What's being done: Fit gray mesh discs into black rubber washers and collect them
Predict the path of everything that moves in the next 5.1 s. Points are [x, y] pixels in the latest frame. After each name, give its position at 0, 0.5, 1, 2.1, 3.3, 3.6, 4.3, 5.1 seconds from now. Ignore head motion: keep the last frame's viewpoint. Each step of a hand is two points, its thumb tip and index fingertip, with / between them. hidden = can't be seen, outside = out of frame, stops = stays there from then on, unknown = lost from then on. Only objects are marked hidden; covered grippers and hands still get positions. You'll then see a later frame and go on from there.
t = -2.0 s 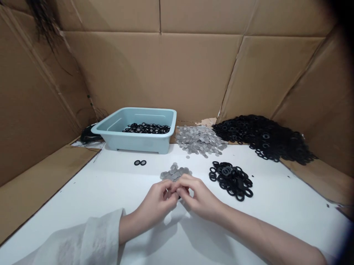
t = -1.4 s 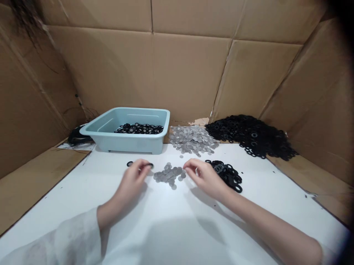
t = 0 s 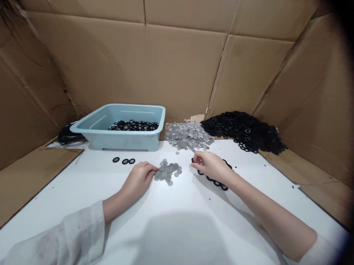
black rubber washer: [194, 160] [164, 174] [160, 179] [163, 181] [162, 181] [161, 187] [162, 184] [164, 188]
gray mesh disc: hidden [154, 172] [159, 182] [163, 184] [162, 182] [161, 187] stops
left hand: [154, 170]/[159, 172] [153, 170]/[156, 173] [160, 180]/[161, 176] [162, 185]/[154, 191] [160, 179]/[158, 189] [160, 179]/[160, 192] [162, 185]/[154, 191] [165, 183]/[160, 191]
right hand: [194, 164]/[197, 165] [164, 176]/[167, 175] [160, 180]/[161, 182] [162, 182]/[165, 183] [163, 180]/[167, 185] [160, 190]/[163, 187] [165, 186]/[166, 190] [163, 186]/[167, 190]

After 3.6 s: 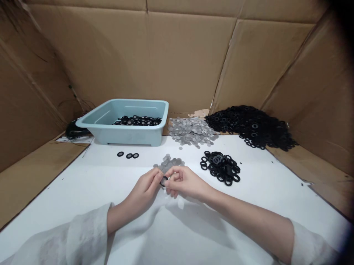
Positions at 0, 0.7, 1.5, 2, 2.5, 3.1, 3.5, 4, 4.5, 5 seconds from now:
black rubber washer: [164, 181] [165, 178] [166, 181] [167, 179] [167, 181] [166, 175] [165, 173] [165, 176] [163, 177] [162, 178]
gray mesh disc: [164, 181] [165, 182] [166, 181] [167, 180] [167, 181] [166, 175] [165, 173] [165, 176] hidden hidden
left hand: [163, 173]/[162, 186] [165, 179]/[156, 185] [167, 176]/[162, 185] [166, 175]/[162, 183] [168, 178]/[160, 186] [164, 174]/[160, 183] [165, 174]/[158, 182] [166, 176]/[160, 182] [165, 178]/[164, 184] [166, 183]/[163, 189]
right hand: [162, 183]/[166, 181] [167, 180]/[168, 184] [166, 180]/[169, 184] [166, 179]/[170, 182] [166, 179]/[170, 183] [166, 172]/[171, 178] [164, 180]/[165, 171] [166, 181]/[159, 175] [168, 179]/[161, 173] [168, 181]/[160, 185]

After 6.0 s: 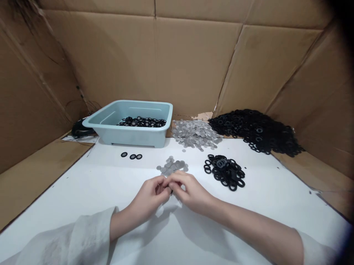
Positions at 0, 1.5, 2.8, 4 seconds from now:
black rubber washer: hidden hidden [184, 163] [173, 179]
left hand: [170, 188]/[166, 194] [127, 155]/[130, 154] [159, 167]/[166, 164] [176, 181]/[167, 185]
right hand: [173, 184]/[165, 188] [210, 170]/[209, 166] [187, 162]/[187, 165] [174, 184]/[175, 182]

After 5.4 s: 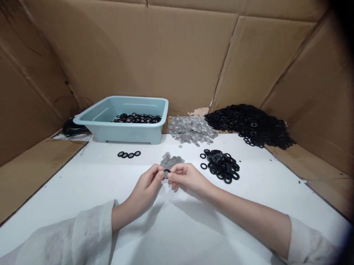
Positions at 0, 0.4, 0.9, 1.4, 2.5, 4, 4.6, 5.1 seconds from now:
left hand: [165, 171]/[163, 180] [168, 174]/[166, 181] [164, 177]/[159, 182] [165, 174]/[163, 183] [169, 178]/[163, 184] [165, 171]/[161, 182] [168, 176]/[161, 184] [167, 177]/[159, 188]

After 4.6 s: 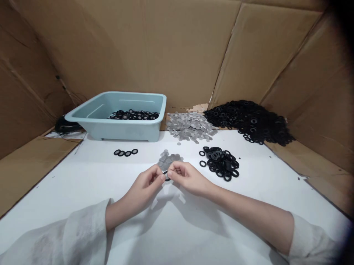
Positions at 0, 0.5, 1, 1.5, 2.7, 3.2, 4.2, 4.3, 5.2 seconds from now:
black rubber washer: [166, 176] [164, 175] [165, 174] [162, 175] [161, 178] hidden hidden hidden [122, 149]
gray mesh disc: [166, 176] [165, 175] [165, 175] hidden hidden hidden hidden hidden [122, 149]
left hand: [166, 175]/[159, 183] [165, 176]/[157, 188] [165, 174]/[160, 187] [164, 174]/[165, 179] [164, 180]/[164, 185] [165, 183]/[162, 189] [165, 187]/[162, 192] [165, 185]/[164, 191] [121, 146]/[126, 145]
right hand: [167, 173]/[171, 178] [165, 176]/[169, 180] [165, 179]/[163, 171] [166, 178]/[157, 170] [167, 177]/[159, 175] [168, 179]/[161, 185] [169, 182]/[161, 190] [169, 180]/[161, 186] [211, 164]/[207, 163]

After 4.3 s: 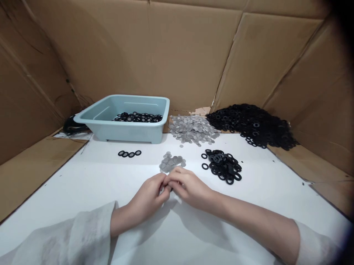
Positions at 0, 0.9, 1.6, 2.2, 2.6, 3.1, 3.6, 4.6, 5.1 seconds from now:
black rubber washer: hidden hidden hidden [195, 157] [182, 161] [178, 164] [176, 164] [170, 171] [170, 172]
gray mesh disc: hidden hidden hidden hidden hidden [161, 161] [165, 163] [169, 173] [170, 175]
left hand: [168, 186]/[167, 191] [126, 147]/[130, 146] [119, 155]/[124, 147] [153, 160]/[153, 160] [161, 167]/[164, 167] [159, 163]/[164, 158] [162, 164]/[165, 164] [170, 172]/[171, 170] [168, 174]/[162, 178]
right hand: [172, 181]/[164, 186] [214, 166]/[210, 166] [215, 162]/[210, 164] [199, 155]/[195, 158] [185, 162]/[185, 163] [178, 164]/[181, 163] [176, 164]/[180, 165] [171, 173]/[171, 174] [171, 175]/[172, 175]

